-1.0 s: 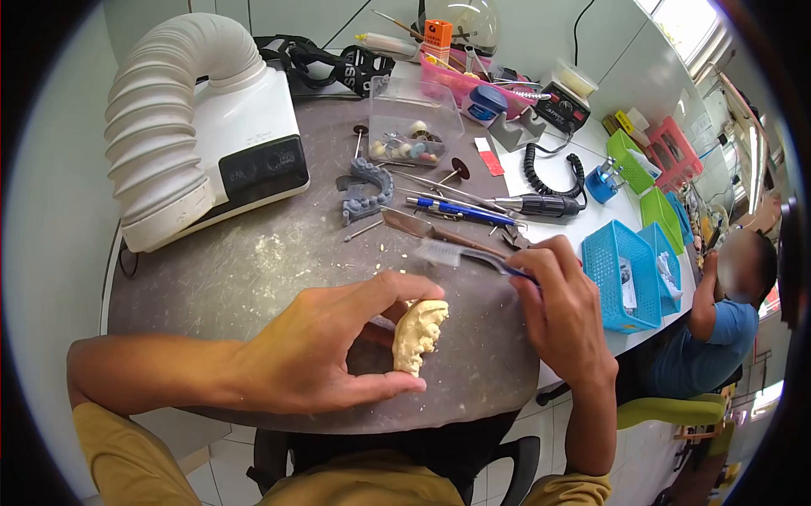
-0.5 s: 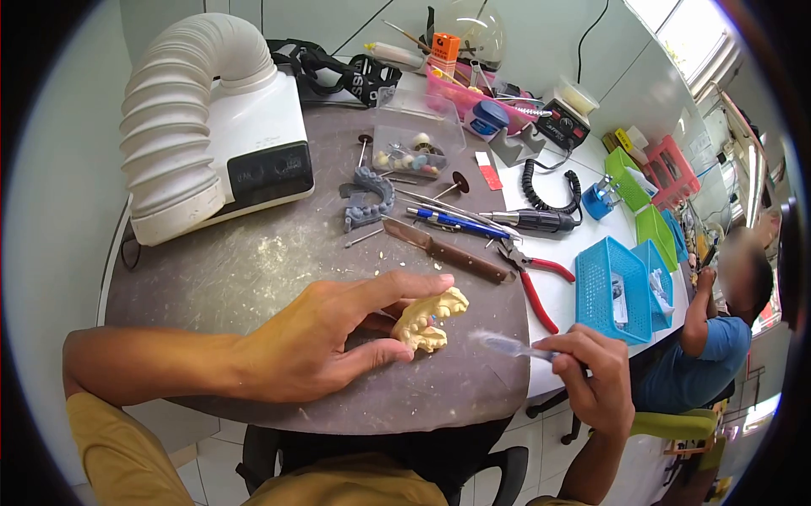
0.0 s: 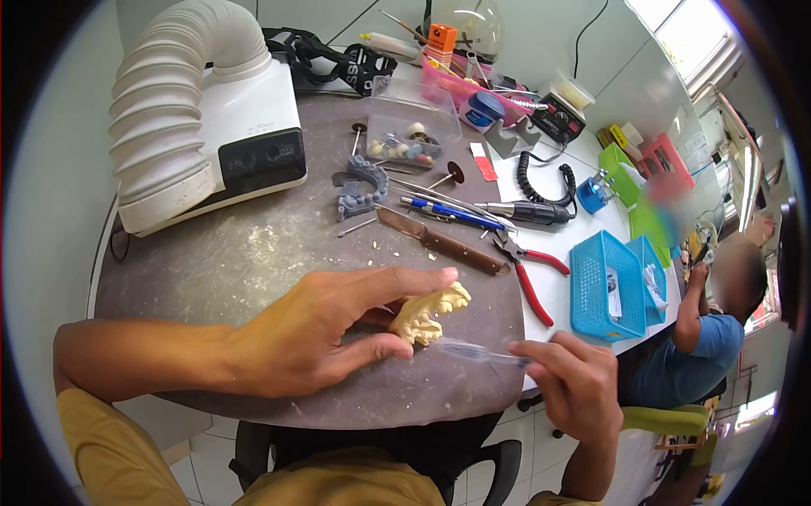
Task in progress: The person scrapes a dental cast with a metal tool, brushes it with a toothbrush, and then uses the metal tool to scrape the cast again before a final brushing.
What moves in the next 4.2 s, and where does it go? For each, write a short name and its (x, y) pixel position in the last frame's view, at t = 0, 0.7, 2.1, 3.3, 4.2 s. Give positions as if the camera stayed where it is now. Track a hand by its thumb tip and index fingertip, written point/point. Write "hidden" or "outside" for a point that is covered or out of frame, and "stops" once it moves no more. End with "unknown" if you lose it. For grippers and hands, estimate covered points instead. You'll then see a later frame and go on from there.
yellow plaster dental cast: (427, 314) (425, 314) (415, 323) (411, 312) (418, 346)
blue and clear toothbrush: (504, 359) (484, 351) (415, 258) stops
thin metal scraping tool: (450, 199) (450, 199) (450, 199) (458, 202) (536, 408)
left hand: (404, 348)/(452, 270) (399, 354)/(443, 271) (408, 381)/(427, 278) (403, 369)/(424, 266) (407, 404)/(434, 301)
right hand: (521, 363)/(519, 346) (509, 365)/(510, 349) (475, 225)/(482, 204) (493, 223)/(493, 211) (511, 381)/(532, 366)

